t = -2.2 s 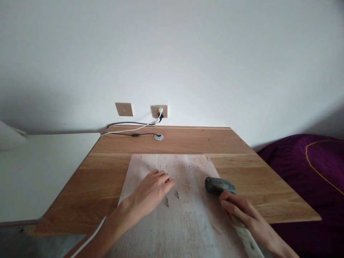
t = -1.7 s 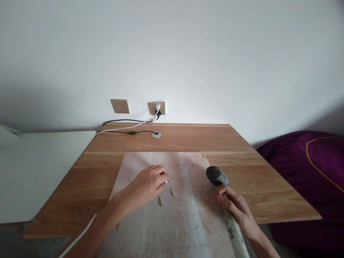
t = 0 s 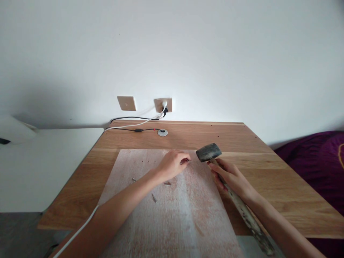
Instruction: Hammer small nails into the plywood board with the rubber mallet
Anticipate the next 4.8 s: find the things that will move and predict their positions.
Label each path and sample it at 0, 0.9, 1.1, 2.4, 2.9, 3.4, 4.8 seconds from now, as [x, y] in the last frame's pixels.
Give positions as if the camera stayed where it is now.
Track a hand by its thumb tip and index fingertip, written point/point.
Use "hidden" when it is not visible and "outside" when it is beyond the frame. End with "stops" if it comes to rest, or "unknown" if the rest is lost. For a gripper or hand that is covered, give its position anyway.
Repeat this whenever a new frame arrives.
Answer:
rubber mallet: [209, 153] [205, 155] [203, 155] [200, 155] [200, 156] [201, 155] [210, 175]
left hand: [186, 162]/[190, 164] [188, 162]/[193, 155] [188, 162]/[193, 155] [187, 162]/[194, 155] [188, 163]/[194, 154] [188, 163]/[194, 152] [177, 162]/[181, 164]
right hand: [208, 163]/[214, 172] [206, 167]/[207, 169] [205, 166]/[206, 168] [204, 167]/[203, 168] [204, 168]/[203, 168] [205, 167]/[203, 167] [212, 190]/[211, 189]

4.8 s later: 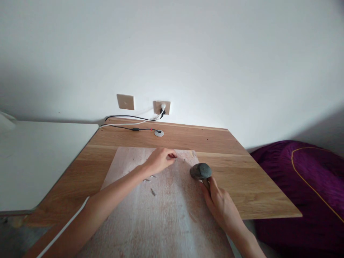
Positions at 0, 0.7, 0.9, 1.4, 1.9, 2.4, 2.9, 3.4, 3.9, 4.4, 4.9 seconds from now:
rubber mallet: [201, 172] [201, 172] [201, 172] [201, 173] [196, 164] [183, 154] [182, 156] [181, 156] [180, 156] [187, 175] [187, 174]
left hand: [173, 161]/[177, 162] [174, 158]/[176, 160] [174, 160]/[176, 161] [174, 160]/[179, 157] [174, 160]/[178, 154] [171, 159]/[181, 151] [171, 159]/[180, 151] [171, 159]/[180, 153] [170, 159]/[180, 153] [173, 161]/[179, 153] [147, 178]/[150, 180]
right hand: [203, 184]/[202, 183] [203, 184]/[202, 183] [203, 184]/[202, 184] [202, 184]/[203, 183] [197, 174]/[200, 182] [183, 164]/[186, 171] [183, 166]/[185, 172] [183, 166]/[186, 174] [181, 165]/[184, 173] [186, 186]/[187, 196] [186, 186]/[186, 196]

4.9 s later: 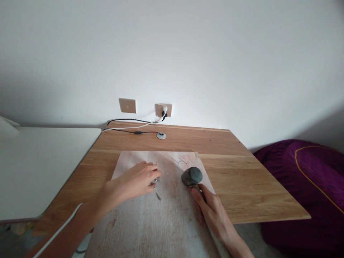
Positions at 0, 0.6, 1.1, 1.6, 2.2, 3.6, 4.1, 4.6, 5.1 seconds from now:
rubber mallet: [192, 177] [192, 177] [192, 177] [192, 177] [192, 177] [177, 158] [176, 159] [180, 177] [183, 176]
small metal nail: [157, 180] [172, 160] stops
left hand: [152, 182]/[155, 184] [168, 162]/[172, 164] [170, 161]/[173, 165] [172, 163]/[175, 164] [170, 163]/[175, 159] [168, 163]/[175, 156] [167, 163]/[175, 157] [170, 163]/[175, 156] [152, 186]/[159, 188]
right hand: [192, 189]/[192, 199] [193, 188]/[193, 198] [192, 188]/[193, 198] [192, 188]/[194, 200] [192, 188]/[193, 198] [176, 167]/[179, 175] [177, 169]/[179, 177] [181, 186]/[183, 196] [183, 187]/[183, 197]

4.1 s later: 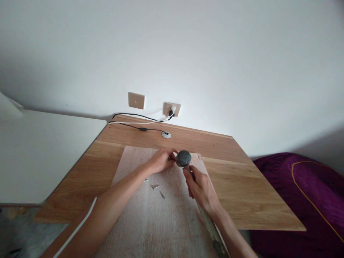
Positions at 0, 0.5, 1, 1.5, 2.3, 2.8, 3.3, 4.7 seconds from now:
rubber mallet: [183, 159] [187, 177] [189, 177] [189, 177] [189, 176] [189, 177] [188, 177] [175, 155]
small metal nail: [162, 194] [162, 194] [162, 194] [166, 178] [171, 159] stops
left hand: [172, 162]/[180, 157] [176, 162]/[180, 156] [157, 183]/[164, 185] [165, 195]/[167, 198] [167, 160]/[171, 160] [168, 161]/[171, 161] [167, 161]/[173, 159] [166, 161]/[173, 150]
right hand: [184, 169]/[185, 177] [187, 186]/[187, 196] [189, 188]/[187, 198] [189, 187]/[188, 198] [190, 187]/[188, 198] [189, 187]/[188, 198] [189, 187]/[188, 198] [177, 165]/[178, 173]

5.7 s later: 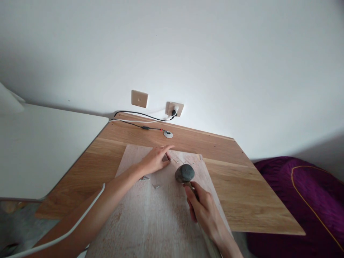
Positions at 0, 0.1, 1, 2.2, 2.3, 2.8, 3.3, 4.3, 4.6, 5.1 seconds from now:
rubber mallet: [184, 174] [186, 177] [189, 176] [189, 176] [189, 175] [189, 176] [183, 160] [169, 155] [168, 155] [178, 167]
small metal nail: [156, 186] [156, 186] [159, 169] [167, 154] [163, 156] stops
left hand: [167, 161]/[175, 147] [169, 161]/[175, 148] [156, 170]/[156, 174] [165, 153]/[168, 155] [163, 156]/[166, 156] [161, 160]/[163, 160] [161, 160]/[165, 155] [159, 160]/[168, 153] stops
right hand: [185, 183]/[185, 195] [186, 187]/[186, 199] [189, 186]/[188, 198] [189, 186]/[187, 198] [189, 186]/[187, 198] [188, 185]/[187, 198] [181, 171]/[183, 181] [169, 164]/[171, 174] [168, 165]/[171, 176] [178, 177]/[180, 189]

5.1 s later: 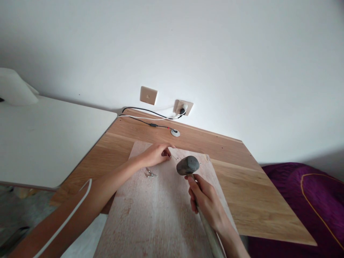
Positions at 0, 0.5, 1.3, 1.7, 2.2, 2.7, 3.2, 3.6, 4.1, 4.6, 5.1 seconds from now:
rubber mallet: [188, 166] [208, 183] [214, 186] [214, 186] [214, 186] [214, 187] [214, 186] [210, 181] [187, 160] stops
small metal nail: [170, 156] [180, 162] [180, 162] [180, 162] [180, 162] [180, 162] [180, 162] [180, 162] hidden hidden hidden
small metal nail: hidden hidden [168, 180] [172, 163] [176, 160] [176, 162] [178, 162] [176, 161] stops
left hand: [168, 158]/[175, 150] [176, 161]/[183, 155] [163, 181]/[168, 183] [169, 166]/[170, 169] [174, 161]/[176, 163] [175, 162]/[177, 164] [177, 163]/[180, 164] [174, 163]/[181, 160] [173, 163]/[181, 162] stops
right hand: [187, 176]/[188, 188] [209, 195]/[206, 205] [216, 198]/[210, 202] [216, 198]/[208, 201] [216, 198]/[209, 201] [216, 198]/[209, 201] [216, 198]/[209, 202] [213, 190]/[210, 201] [187, 168]/[187, 176] [185, 168]/[185, 178] [185, 169]/[184, 179]

